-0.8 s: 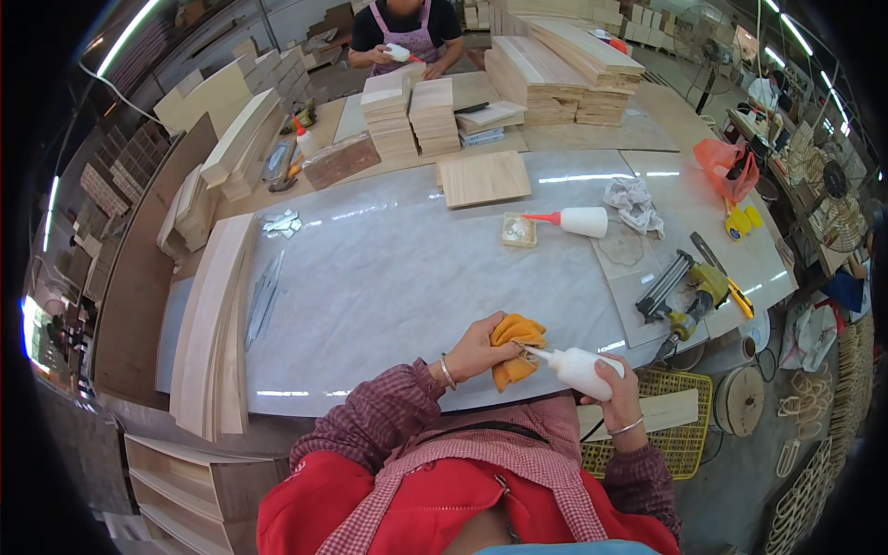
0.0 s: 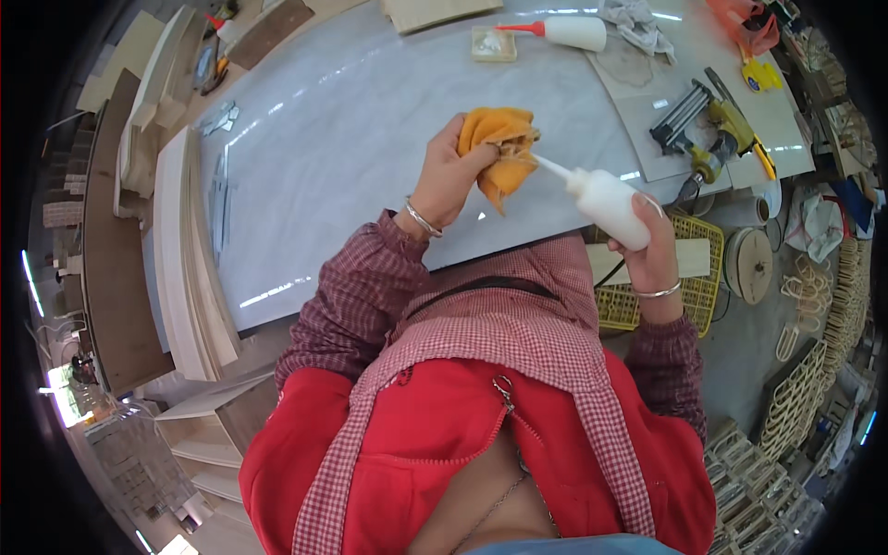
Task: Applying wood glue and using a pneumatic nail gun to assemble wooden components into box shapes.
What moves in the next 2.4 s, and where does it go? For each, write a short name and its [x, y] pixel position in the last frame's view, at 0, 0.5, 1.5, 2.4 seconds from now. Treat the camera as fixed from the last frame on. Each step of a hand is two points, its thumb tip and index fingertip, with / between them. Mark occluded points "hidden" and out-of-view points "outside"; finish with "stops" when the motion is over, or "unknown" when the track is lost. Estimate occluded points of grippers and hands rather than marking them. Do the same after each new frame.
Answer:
orange cloth: [499, 150] [509, 158] [502, 163] [559, 112]
white glue bottle with white nozzle: [608, 205] [599, 206] [570, 56] [555, 65]
left hand: [495, 157]/[497, 139] [508, 158]/[507, 138] [509, 192]/[493, 154] [556, 125]/[552, 91]
right hand: [635, 206]/[626, 193] [630, 195]/[620, 187] [576, 72]/[582, 43] [569, 82]/[559, 44]

